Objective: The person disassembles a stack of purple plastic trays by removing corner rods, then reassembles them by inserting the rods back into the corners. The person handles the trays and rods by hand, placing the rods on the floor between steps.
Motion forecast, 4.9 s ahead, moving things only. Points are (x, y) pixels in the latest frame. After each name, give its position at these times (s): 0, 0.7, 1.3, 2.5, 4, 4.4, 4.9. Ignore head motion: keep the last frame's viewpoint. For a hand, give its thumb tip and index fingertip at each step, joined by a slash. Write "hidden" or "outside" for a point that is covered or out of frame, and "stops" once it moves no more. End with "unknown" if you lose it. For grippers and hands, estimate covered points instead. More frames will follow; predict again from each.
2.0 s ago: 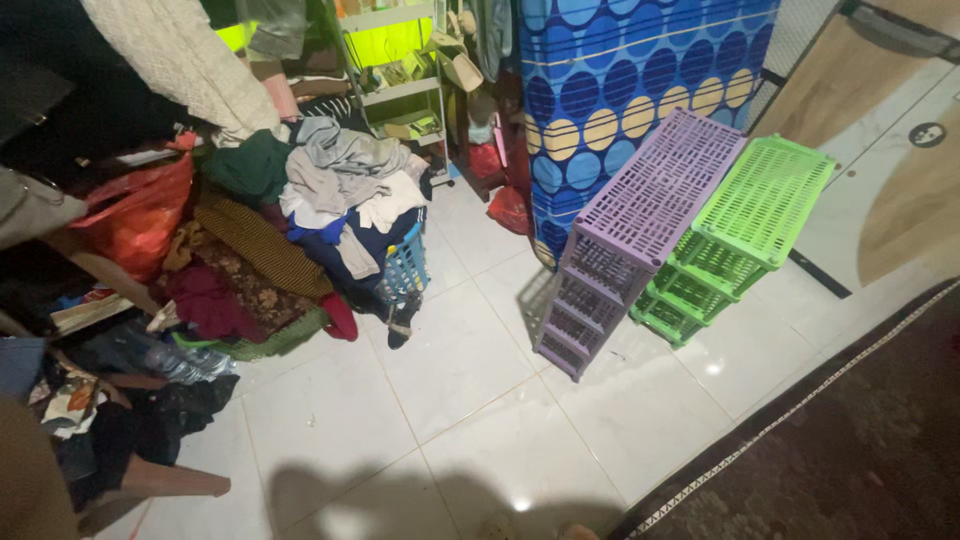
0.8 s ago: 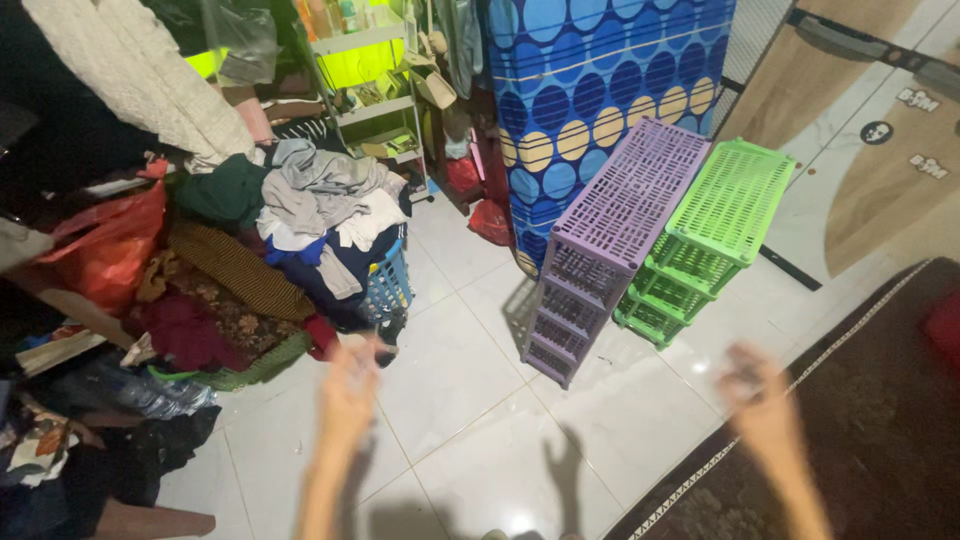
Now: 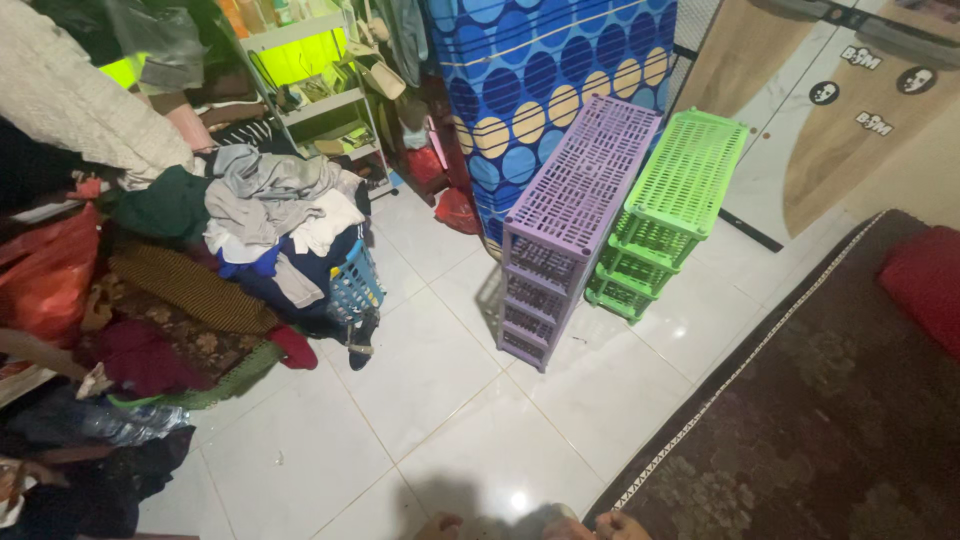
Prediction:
purple perforated plastic tray: (586, 171) (586, 171) (586, 171) (586, 171) (573, 194) (573, 194) (570, 187)
purple tiered plastic rack: (552, 273) (552, 273) (552, 273) (552, 273) (579, 226) stops
left hand: (469, 508)/(469, 504) (500, 492)/(497, 483) (505, 278)/(510, 261) (494, 128)/(501, 111) (517, 255)/(478, 268) (513, 255)/(483, 258) (500, 236)/(463, 227)
right hand: (584, 516)/(585, 514) (620, 489)/(615, 484) (636, 285)/(634, 266) (611, 160)/(608, 145) (635, 133)/(634, 115) (638, 138)/(639, 125) (640, 145)/(640, 138)

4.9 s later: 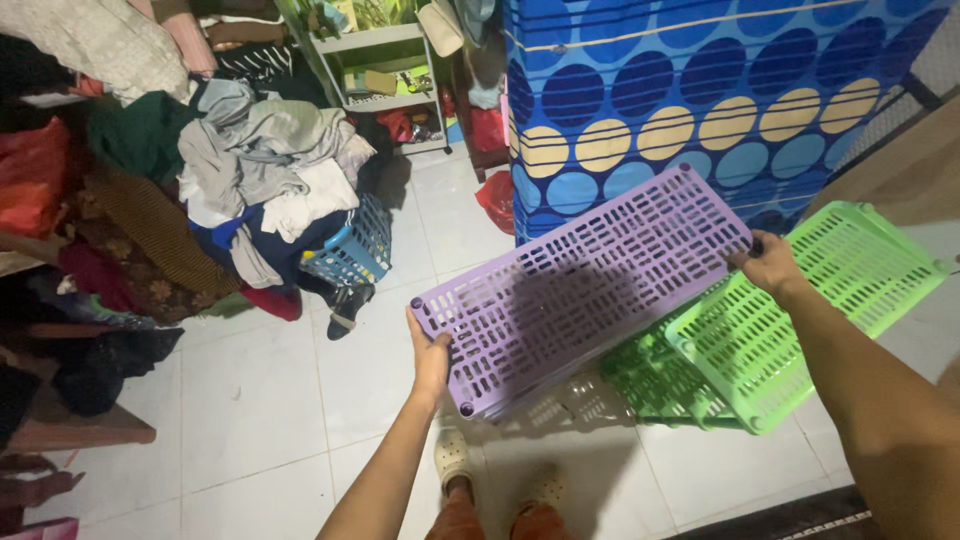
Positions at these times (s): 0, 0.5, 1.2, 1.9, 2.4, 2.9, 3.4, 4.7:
purple perforated plastic tray: (585, 287) (551, 272) (522, 265) (524, 257) (517, 230) (517, 214) (514, 224) (507, 218)
purple tiered plastic rack: (570, 334) (539, 328) (514, 320) (513, 316) (513, 299) (507, 292) (508, 301) (514, 306)
left hand: (448, 336)/(409, 303) (406, 296)/(379, 255) (377, 267)/(365, 242) (368, 236)/(367, 229) (366, 195)/(374, 186) (369, 172)/(379, 165) (364, 212)/(374, 217) (386, 249)/(378, 218)
right hand: (727, 254)/(736, 239) (708, 272)/(735, 254) (676, 278)/(703, 269) (684, 278)/(699, 260) (665, 267)/(681, 248) (662, 263)/(677, 246) (656, 263)/(682, 230) (633, 236)/(653, 200)

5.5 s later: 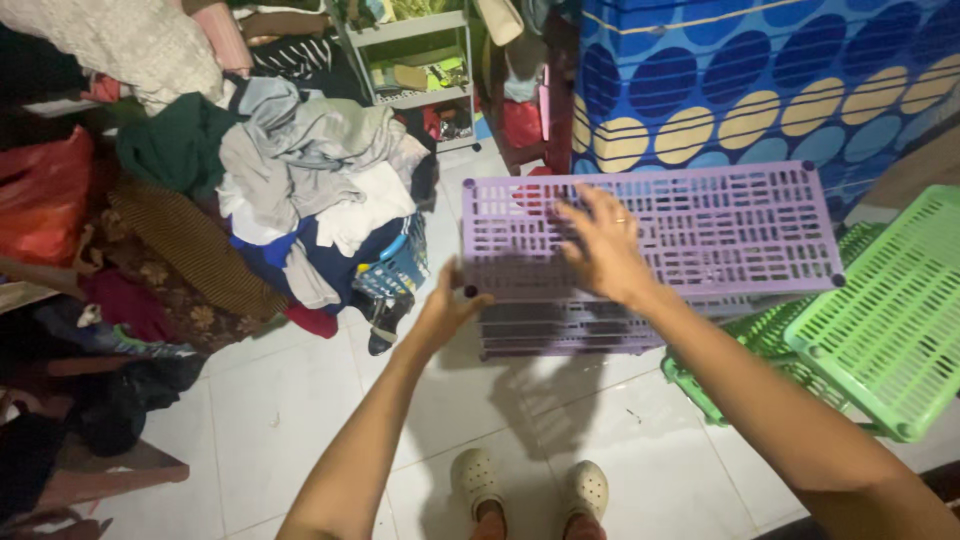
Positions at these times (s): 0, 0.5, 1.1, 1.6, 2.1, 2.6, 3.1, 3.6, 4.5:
purple perforated plastic tray: (650, 231) (636, 238) (645, 239) (644, 240) (642, 240) (643, 238) (636, 236) (631, 236) (638, 250)
left hand: (489, 300)/(458, 257) (475, 309)/(471, 297) (471, 314)/(468, 305) (470, 316)/(467, 310) (473, 317)/(467, 313) (475, 315)/(465, 309) (456, 307)/(459, 279) (435, 264)/(441, 233) (456, 237)/(447, 202)
right hand: (566, 252)/(561, 207) (450, 319)/(430, 261) (480, 317)/(458, 288) (481, 315)/(462, 292) (479, 315)/(460, 293) (479, 314)/(455, 287) (471, 308)/(439, 269) (468, 262)/(450, 208) (442, 203)/(447, 176)

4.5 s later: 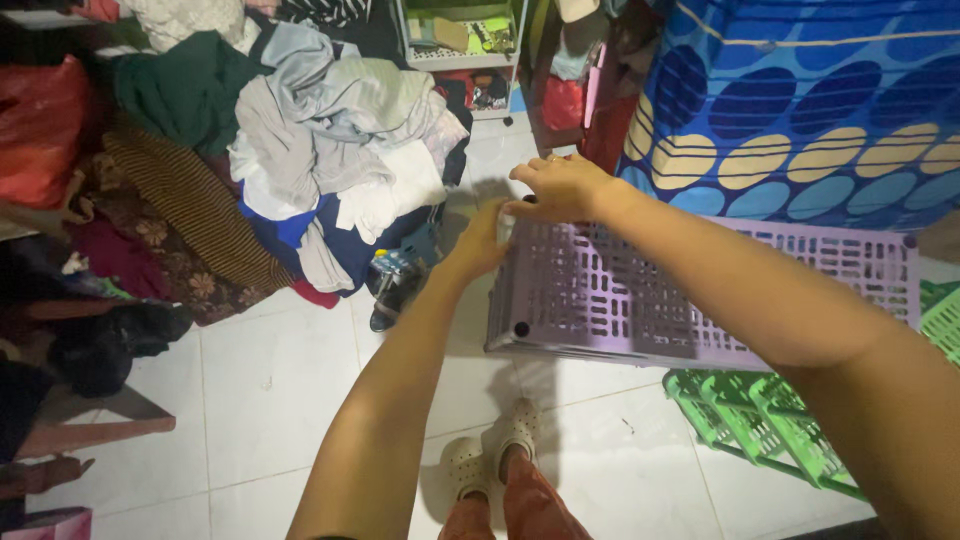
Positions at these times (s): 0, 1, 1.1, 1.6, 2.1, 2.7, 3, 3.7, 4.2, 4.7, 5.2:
purple perforated plastic tray: (711, 289) (710, 289) (709, 289) (711, 291) (706, 294) (716, 288) (727, 289) (727, 289) (701, 268) (642, 270) (623, 259)
left hand: (508, 241)/(503, 199) (523, 230)/(523, 218) (517, 228)/(520, 215) (523, 226)/(531, 214) (529, 228)/(531, 207) (524, 226)/(525, 204) (507, 208)/(511, 172) (672, 229)/(702, 180) (841, 309)/(894, 261) (889, 404)/(936, 361) (866, 414)/(916, 382)
right hand: (510, 215)/(517, 177) (512, 210)/(518, 202) (514, 210)/(519, 203) (516, 212)/(524, 203) (516, 211)/(526, 202) (518, 202)/(525, 178) (539, 199)/(547, 156) (781, 252)/(828, 205) outside (913, 431)/(949, 392) (837, 394)/(871, 373)

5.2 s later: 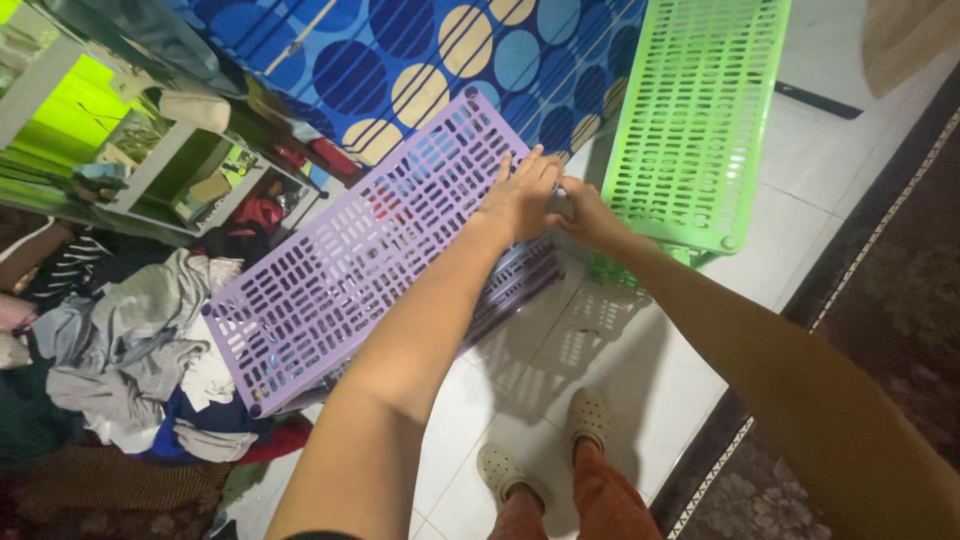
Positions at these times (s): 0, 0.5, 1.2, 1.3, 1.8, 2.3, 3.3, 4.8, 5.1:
purple perforated plastic tray: (382, 249) (374, 253) (375, 261) (374, 259) (381, 263) (371, 262) (381, 256) (439, 296) (439, 294)
left hand: (554, 221)/(558, 169) (544, 209)/(557, 174) (544, 206)/(558, 159) (545, 203)/(558, 160) (548, 200)/(558, 168) (540, 204)/(549, 175) (423, 134)/(415, 107) (483, 122)/(487, 118) (484, 119)/(487, 118)
right hand: (548, 218)/(550, 183) (548, 209)/(547, 184) (543, 204)/(545, 189) (544, 202)/(545, 186) (548, 204)/(553, 188) (557, 205)/(546, 189) (502, 76)/(483, 56) (457, 94)/(470, 104) (448, 90)/(465, 106)

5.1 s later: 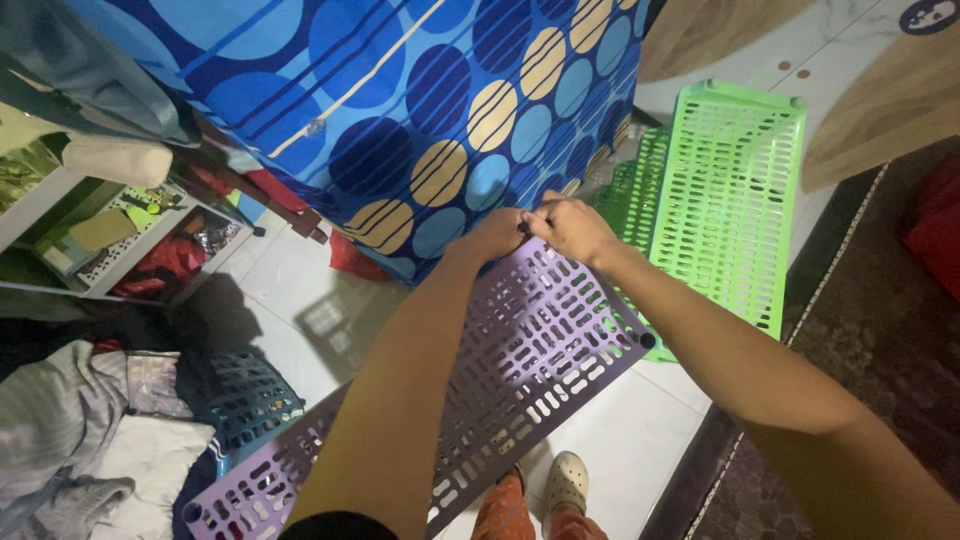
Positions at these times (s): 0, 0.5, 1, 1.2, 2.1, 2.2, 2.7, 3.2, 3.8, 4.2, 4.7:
purple perforated plastic tray: (446, 408) (449, 403) (443, 403) (443, 403) (454, 366) (454, 364) (446, 370) (441, 358) (398, 380) (298, 480) outside
left hand: (533, 231)/(532, 228) (527, 230)/(525, 225) (520, 220)/(519, 240) (483, 228)/(486, 242) (224, 520)/(194, 506) (234, 534)/(207, 518) outside/(251, 521) outside/(225, 527) outside outside outside
right hand: (525, 218)/(537, 233) (532, 216)/(533, 224) (538, 212)/(544, 215) (558, 213)/(563, 206) (600, 217)/(599, 219) (594, 214)/(595, 217) (598, 234)/(600, 246) (615, 212)/(616, 229) (586, 196)/(582, 208) (479, 226)/(486, 238) (244, 434)/(274, 430)

